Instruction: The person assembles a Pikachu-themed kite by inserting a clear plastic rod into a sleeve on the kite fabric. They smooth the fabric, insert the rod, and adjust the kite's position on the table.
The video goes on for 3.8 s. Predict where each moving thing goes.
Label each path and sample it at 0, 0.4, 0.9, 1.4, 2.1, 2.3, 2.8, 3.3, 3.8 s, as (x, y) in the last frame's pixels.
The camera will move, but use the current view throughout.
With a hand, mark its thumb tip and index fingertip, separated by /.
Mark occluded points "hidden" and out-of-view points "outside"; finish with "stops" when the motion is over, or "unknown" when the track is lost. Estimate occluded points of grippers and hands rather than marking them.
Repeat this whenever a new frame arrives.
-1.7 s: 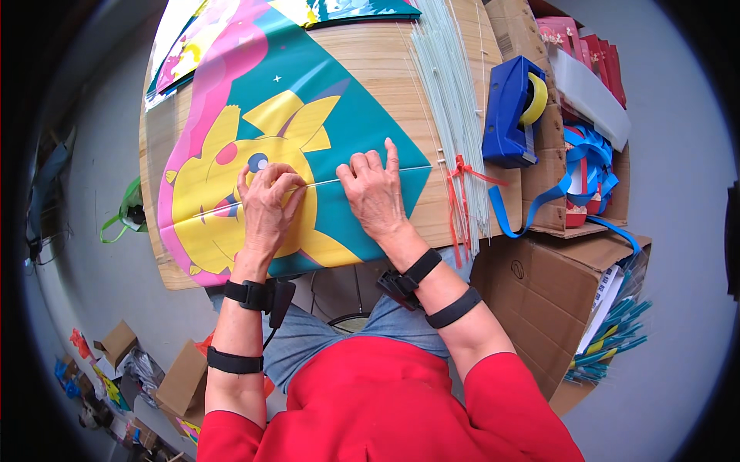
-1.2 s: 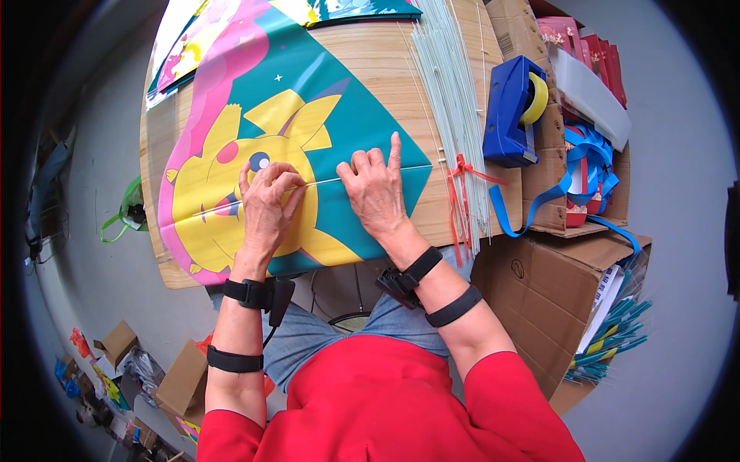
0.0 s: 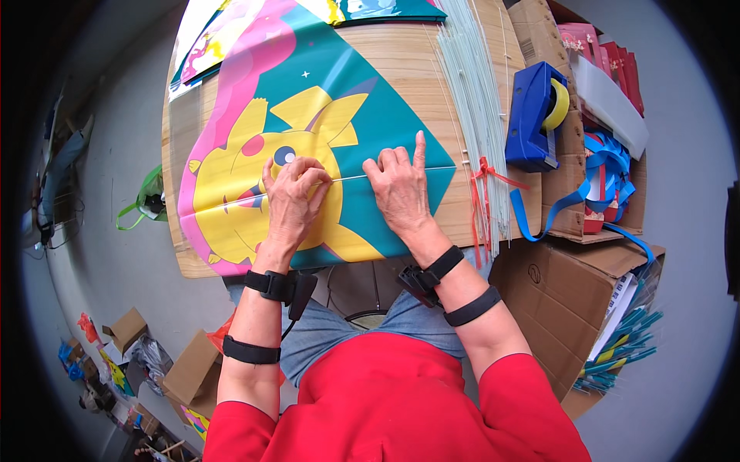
right hand: (377, 172)/(377, 174) (377, 171)/(375, 174) (377, 171)/(375, 174) (374, 173)/(374, 174) (380, 169)/(378, 171) (381, 170)/(379, 172) (378, 172)/(381, 171) (377, 176)/(381, 171) (372, 188)/(381, 173)

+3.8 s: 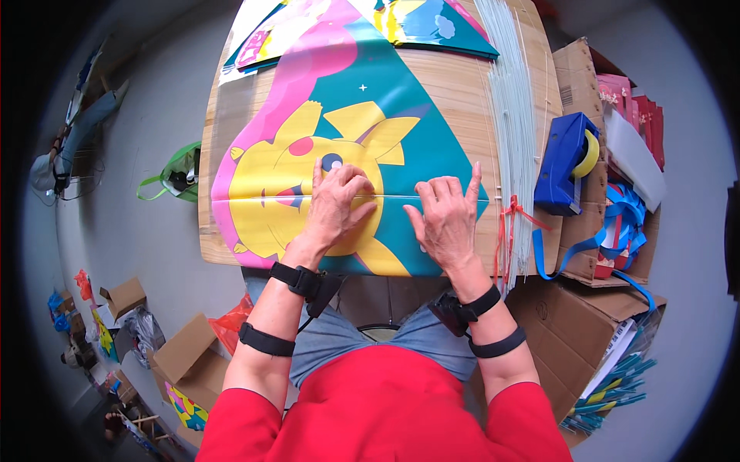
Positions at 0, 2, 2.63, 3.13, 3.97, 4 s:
left hand: (372, 204)/(369, 191) (271, 226)/(255, 163) (377, 325)/(392, 305) (407, 315)/(421, 301) (272, 220)/(241, 194) (272, 221)/(241, 195)
right hand: (413, 208)/(424, 195) (469, 217)/(482, 169) (522, 295)/(520, 290) (501, 300)/(502, 298) (408, 237)/(403, 226) (408, 238)/(403, 227)

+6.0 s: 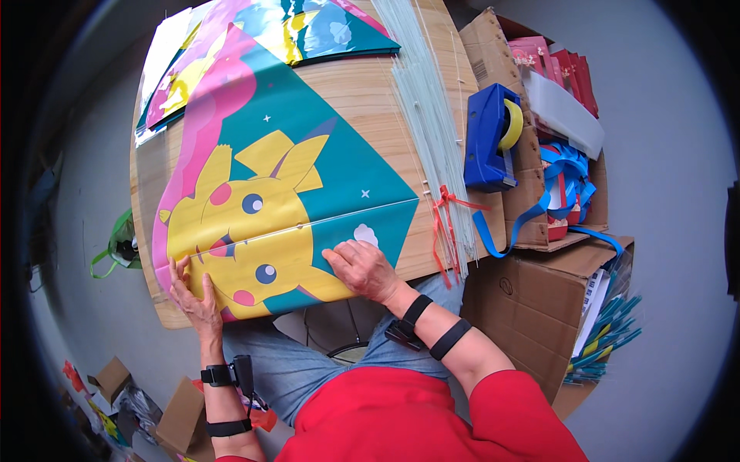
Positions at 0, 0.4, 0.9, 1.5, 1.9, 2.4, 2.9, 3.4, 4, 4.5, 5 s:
left hand: (203, 277)/(172, 256) (207, 278)/(172, 261) (212, 276)/(173, 259) (219, 295)/(201, 274) (353, 332)/(362, 319) (388, 278)/(406, 255) (373, 266)/(393, 231) (374, 269)/(393, 229) (375, 267)/(392, 229) (359, 269)/(362, 234) (215, 270)/(176, 258)
right hand: (338, 265)/(329, 254) (340, 261)/(331, 253) (358, 265)/(354, 257) (407, 311)/(405, 303) (468, 271)/(467, 265) (431, 230)/(418, 210) (414, 222)/(407, 197) (413, 221)/(407, 197) (414, 221)/(407, 198) (415, 226)/(416, 201) (385, 247)/(386, 239)

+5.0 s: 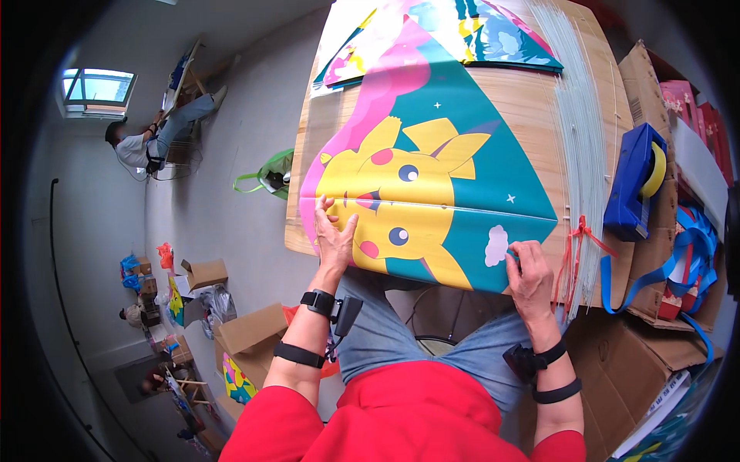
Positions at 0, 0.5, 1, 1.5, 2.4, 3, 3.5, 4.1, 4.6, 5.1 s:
left hand: (355, 219)/(323, 196) (361, 222)/(324, 196) (349, 220)/(316, 194) (350, 218)/(317, 193) (350, 218)/(317, 193) (350, 218)/(317, 193) (350, 218)/(317, 193) (350, 217)/(318, 192) (335, 217)/(319, 192) (457, 330)/(470, 314)
right hand: (513, 257)/(516, 249) (515, 259)/(516, 251) (509, 254)/(511, 248) (551, 239)/(554, 221) (551, 241)/(551, 222) (551, 241)/(553, 222) (551, 241)/(553, 221) (551, 240)/(553, 221) (587, 299)/(590, 293) (599, 260)/(597, 257)

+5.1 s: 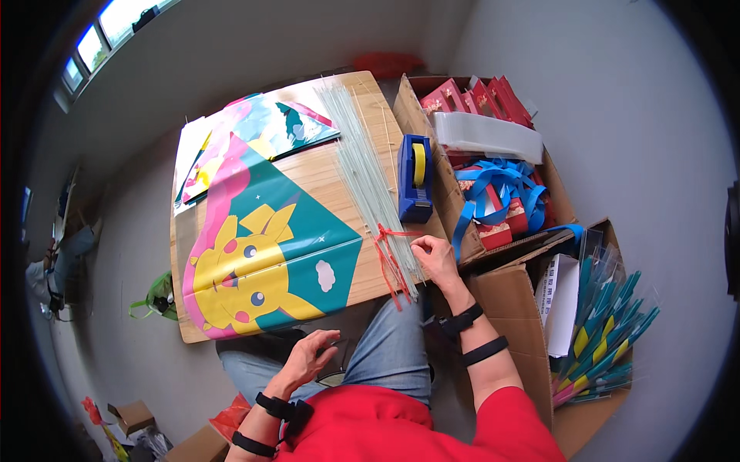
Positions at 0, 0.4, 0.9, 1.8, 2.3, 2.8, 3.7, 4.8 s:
thin clear plastic rod: hidden hidden hidden (386, 198) (376, 193) (442, 266) (431, 300) (427, 297)
left hand: (333, 350)/(336, 333) (333, 352)/(334, 337) (331, 348)/(333, 334) (398, 333)/(405, 325) (386, 327)/(393, 319) (427, 337)/(430, 327) (437, 352)/(440, 347) (431, 358)/(434, 355)
right hand: (414, 246)/(414, 246) (396, 246)/(400, 247) (402, 247)/(406, 249) (408, 260)/(411, 258) (392, 259)/(396, 260) (447, 349)/(443, 349) (438, 380)/(433, 382) (423, 192)/(429, 198)

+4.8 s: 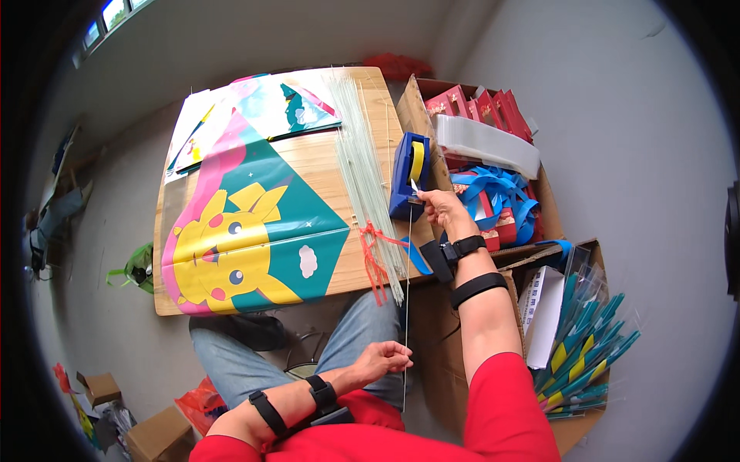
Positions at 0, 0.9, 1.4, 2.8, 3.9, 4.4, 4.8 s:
thin clear plastic rod: (408, 296) (415, 318) (371, 335) (387, 194) hidden hidden (390, 189)
strip of clear tape: (415, 187) (421, 326) (430, 321) (412, 302) (412, 311) (414, 308) (411, 314)
left hand: (406, 357)/(409, 355) (419, 347)/(419, 345) (374, 370)/(375, 368) (414, 212)/(410, 217) (409, 207)/(403, 211) (409, 206)/(404, 210) (402, 219)/(395, 224)
right hand: (417, 190)/(422, 197) (422, 419)/(420, 423) (436, 413)/(436, 416) (417, 415)/(416, 416) (419, 409)/(416, 410) (422, 406)/(418, 407) (420, 414)/(417, 416)

